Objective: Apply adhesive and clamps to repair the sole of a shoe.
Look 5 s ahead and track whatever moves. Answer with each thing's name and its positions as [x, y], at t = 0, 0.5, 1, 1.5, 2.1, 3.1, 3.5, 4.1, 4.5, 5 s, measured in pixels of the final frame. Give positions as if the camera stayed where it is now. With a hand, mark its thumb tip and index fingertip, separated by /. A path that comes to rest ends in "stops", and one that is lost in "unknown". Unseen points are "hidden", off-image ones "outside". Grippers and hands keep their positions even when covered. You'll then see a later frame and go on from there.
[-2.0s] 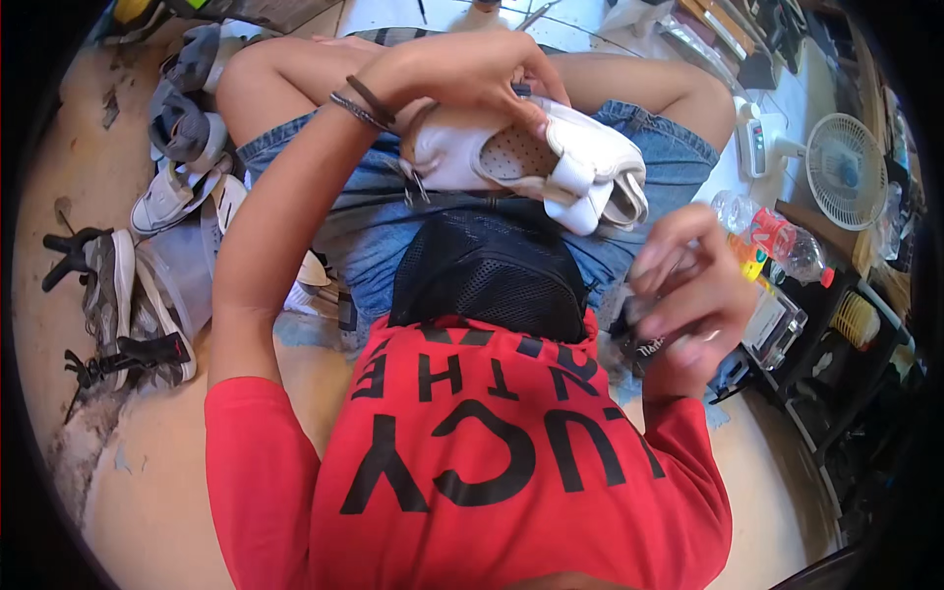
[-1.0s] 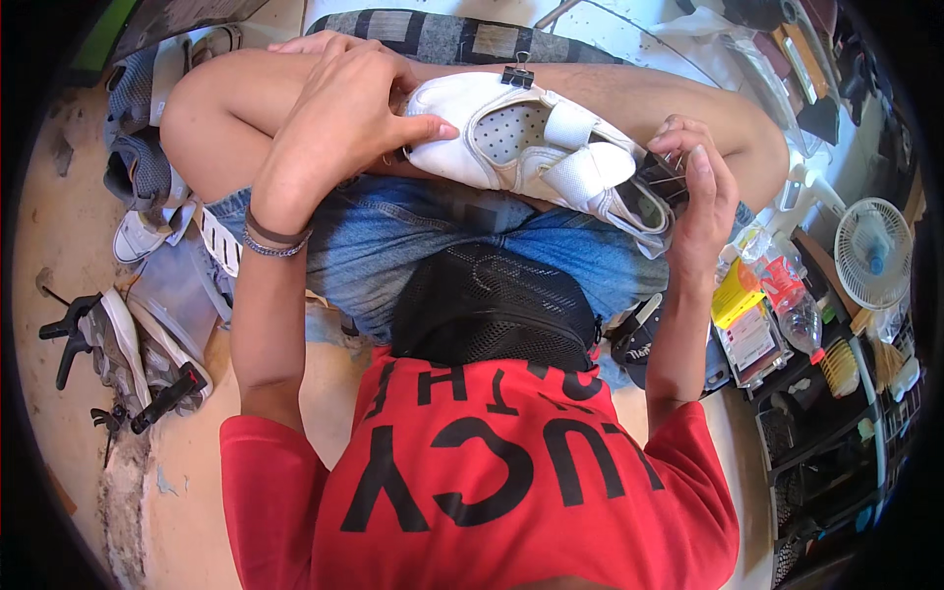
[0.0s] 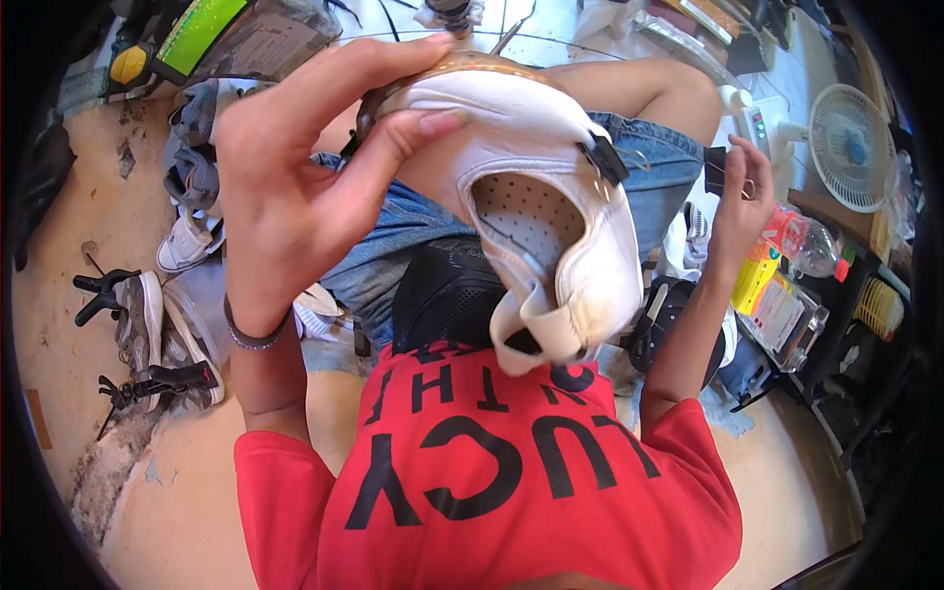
white strap shoe: [524, 206] [575, 232] [604, 225] [611, 231] [622, 218] [587, 196] [564, 92] [360, 143] [339, 244] [344, 245]
large black binder clip: [720, 171] [703, 170] [708, 163] [705, 162] [655, 132] hidden hidden hidden hidden hidden
black spring clamp with blue tips: hidden hidden hidden hidden hidden hidden hidden outside [644, 101] [362, 119]
small black binder clip: [603, 159] [626, 197] [648, 195] [653, 200] hidden [622, 177] [625, 108] [435, 113] [367, 192] [367, 190]
left hand: [416, 104]/[426, 47] [540, 140]/[552, 106] [578, 203]/[595, 130] [619, 170]/[617, 129] [624, 156]/[608, 114] [572, 132]/[567, 110] [552, 54]/[526, 33] [374, 45]/[343, 33] [316, 155]/[309, 160] [322, 155]/[315, 161]
right hand: [730, 146]/[732, 137] [707, 150]/[723, 149] [760, 165]/[728, 152] [753, 156]/[729, 161] [691, 94]/[674, 129] outside outside outside [659, 118]/[638, 71] [377, 107]/[376, 82]

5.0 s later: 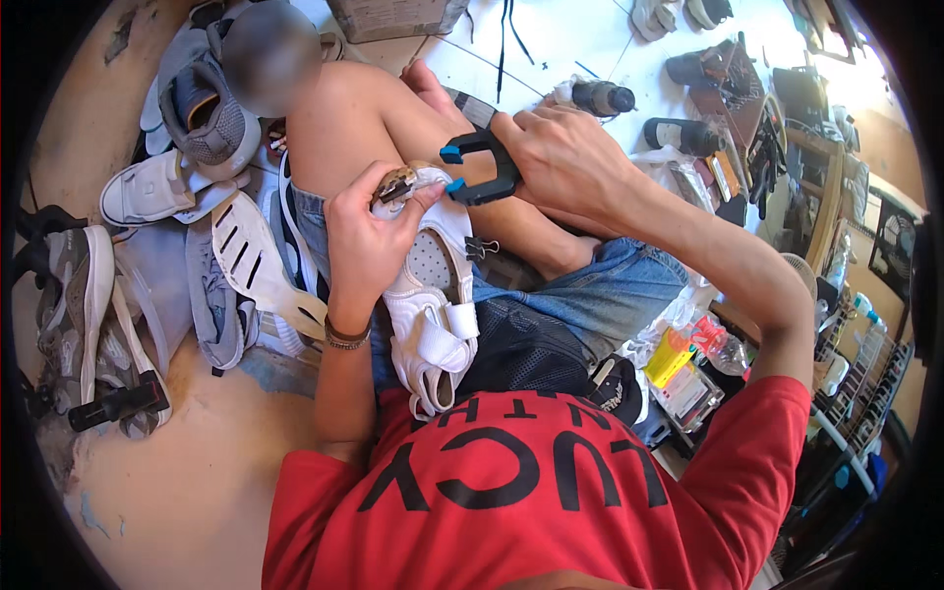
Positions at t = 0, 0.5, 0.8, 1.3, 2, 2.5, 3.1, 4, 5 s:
white strap shoe: [431, 295] [431, 288] [429, 286] [429, 288] [432, 287] [431, 286] [431, 282] [423, 287] [424, 276]
black spring clamp with blue tips: [484, 165] [462, 166] [452, 170] [455, 163] [457, 167] [457, 165] [457, 161] [457, 185] [464, 168]
small black binder clip: [478, 248] [477, 243] [477, 242] [478, 248] [479, 241] [478, 241] [480, 235] [475, 239] [474, 226]
left hand: [437, 184]/[413, 182] [429, 186]/[417, 177] [418, 185]/[401, 157] [421, 188]/[405, 167] [420, 182]/[423, 154] [419, 182]/[421, 158] [417, 175]/[422, 153] [408, 203]/[407, 165] [426, 179]/[419, 153]
right hand: [509, 164]/[520, 139] [482, 133]/[500, 119] [473, 138]/[493, 130] [489, 134]/[497, 116] [481, 137]/[481, 124] [472, 134]/[485, 119] [477, 124]/[483, 113] [556, 138]/[565, 118] [486, 127]/[504, 110]

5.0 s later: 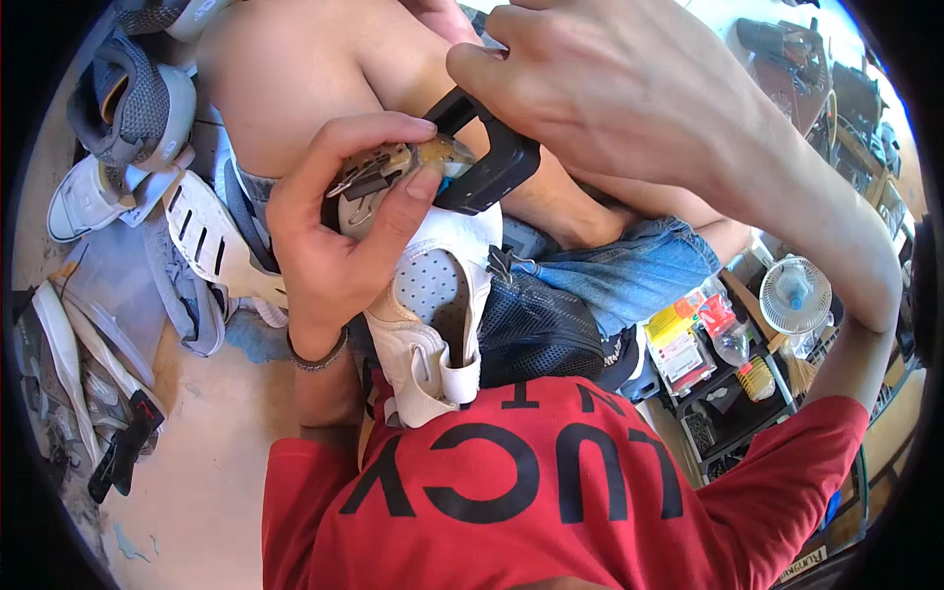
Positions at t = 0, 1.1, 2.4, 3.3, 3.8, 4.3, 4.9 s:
white strap shoe: [425, 292] [395, 294] [406, 285] [406, 269] stops
black spring clamp with blue tips: [487, 150] [639, 227] [649, 236] stops
small dark adhesive bottle: hidden hidden [600, 56] [636, 70] [647, 73] [630, 52] [674, 81]
crumpled white rag: hidden hidden [643, 88] [643, 88] [596, 79] [629, 68] [623, 61]
thin metal pick tool: hidden hidden hidden [682, 104] [657, 47] [670, 28] [748, 74]
small black binder clip: [501, 264] [460, 251] [476, 245] stops
left hand: [427, 171]/[417, 129] [417, 187]/[405, 139] [444, 195]/[444, 140] [517, 93]/[523, 1] [578, 90]/[594, 57] [596, 78]/[625, 50] [595, 43]/[600, 32]
right hand: [527, 88]/[557, 63] [640, 243]/[652, 203] [618, 96]/[615, 30] [654, 95]/[658, 51] [654, 75]/[639, 84] [639, 50]/[613, 49] [678, 88]/[678, 62]

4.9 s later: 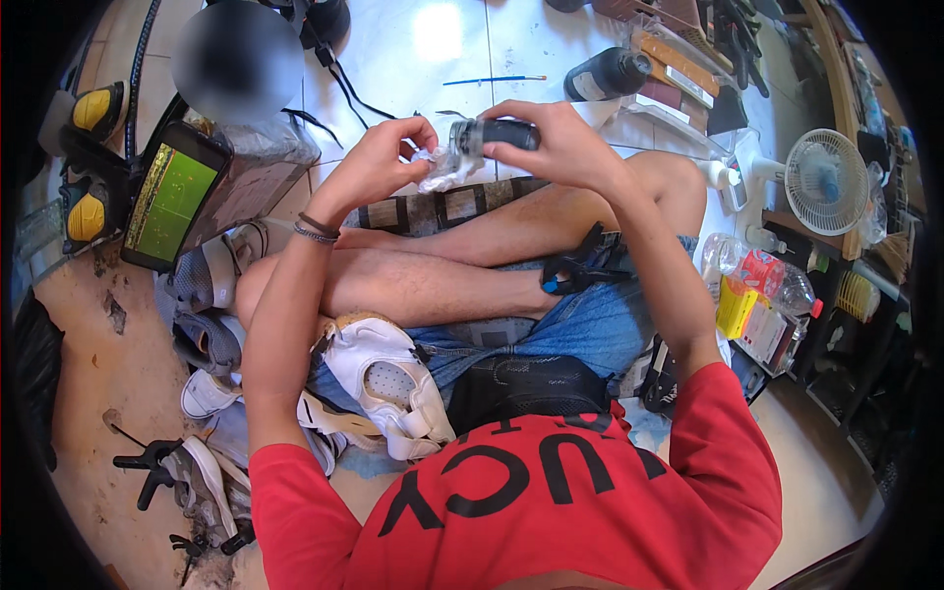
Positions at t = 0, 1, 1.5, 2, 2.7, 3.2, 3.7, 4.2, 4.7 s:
white strap shoe: [383, 386] [383, 386] [383, 386] [397, 394] [392, 391] [503, 342] [514, 335] [528, 342] [551, 339]
small dark adhesive bottle: [494, 137] [461, 162] [428, 164] [434, 169] [442, 171] stops
thin metal pick tool: [454, 115] [444, 117] hidden hidden [505, 146] stops
small black binder clip: [424, 356] [424, 356] [424, 355] [423, 353] [466, 337] [507, 320] [503, 319] [514, 326] [536, 318]
left hand: [428, 166]/[427, 153] [438, 147]/[432, 144] [423, 142]/[430, 130] [365, 344]/[355, 304] [397, 404]/[350, 420] [446, 366]/[448, 350] [429, 371]/[462, 344] [443, 386]/[474, 353] [468, 376]/[496, 354]
right hand: [486, 149]/[488, 117] [481, 170]/[471, 131] [444, 155]/[438, 136] [442, 167]/[433, 132] [497, 435]/[411, 384] [485, 397]/[462, 363] [499, 402]/[491, 392] [517, 416]/[521, 396] [521, 420]/[507, 395]

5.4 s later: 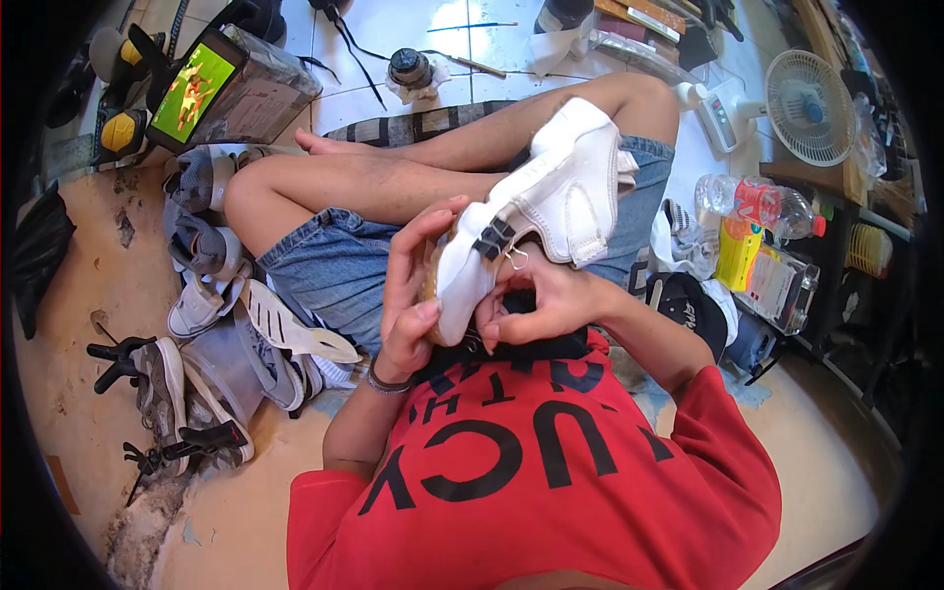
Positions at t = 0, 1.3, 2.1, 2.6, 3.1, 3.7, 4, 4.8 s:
white strap shoe: [531, 214] [508, 286] [517, 261] [309, 218] [321, 255] [295, 310] [305, 294] [456, 203]
black spring clamp with blue tips: [541, 151] [541, 151] [541, 151] [549, 141] outside outside hidden hidden
small black binder clip: [496, 239] [486, 265] [416, 254] [251, 250] hidden hidden hidden [451, 170]
left hand: [430, 304]/[446, 216] [452, 299]/[489, 220] [362, 293]/[416, 217] [243, 284]/[270, 227] [292, 292]/[264, 262] [279, 250]/[265, 217] [250, 268]/[263, 234] [421, 213]/[428, 139]
right hand: [486, 337]/[478, 328] [512, 288]/[507, 256] [619, 144]/[613, 61] [572, 152]/[556, 108] [670, 1]/outside outside outside [492, 184]/[463, 138]

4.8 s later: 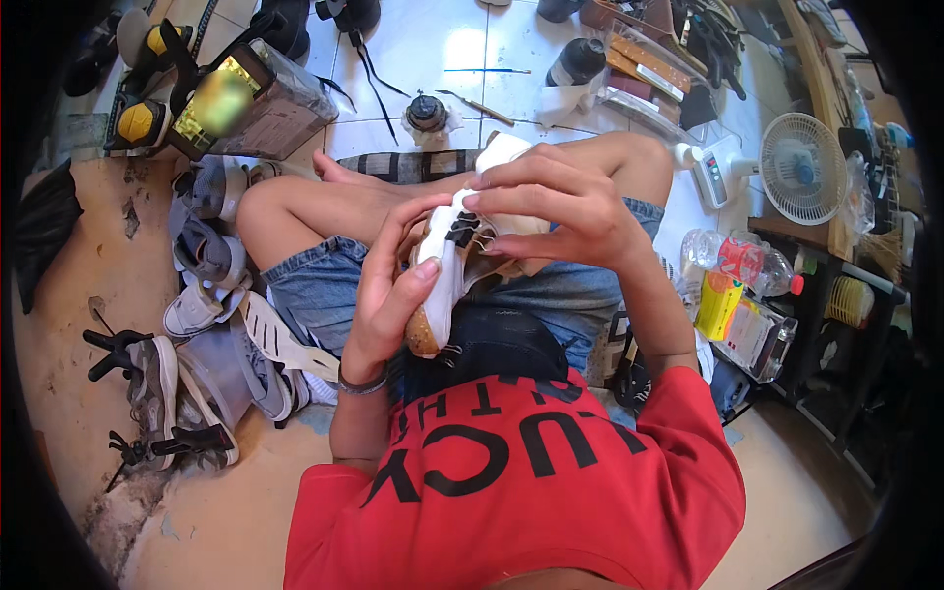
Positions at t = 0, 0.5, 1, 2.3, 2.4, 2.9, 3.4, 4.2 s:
white strap shoe: [460, 251] [468, 232] [428, 253] [588, 281] [584, 284] [583, 296] [579, 293] [582, 305]
small black binder clip: [463, 230] [512, 254] hidden hidden hidden hidden hidden hidden
large black binder clip: hidden hidden hidden [630, 230] [625, 236] [593, 261] [587, 255] [597, 276]
left hand: [433, 265]/[444, 194] [417, 232]/[439, 189] [326, 249]/[354, 226] [573, 282]/[573, 232] [566, 276]/[565, 233] [563, 263]/[573, 236] [559, 271]/[569, 211] [568, 320]/[552, 244]
right hand: [498, 244]/[478, 206] [533, 243]/[535, 211] [636, 23]/[645, 17] [614, 247]/[646, 219] [614, 256]/[646, 229] [607, 286]/[617, 270] [604, 278]/[611, 262] [611, 293]/[616, 268]

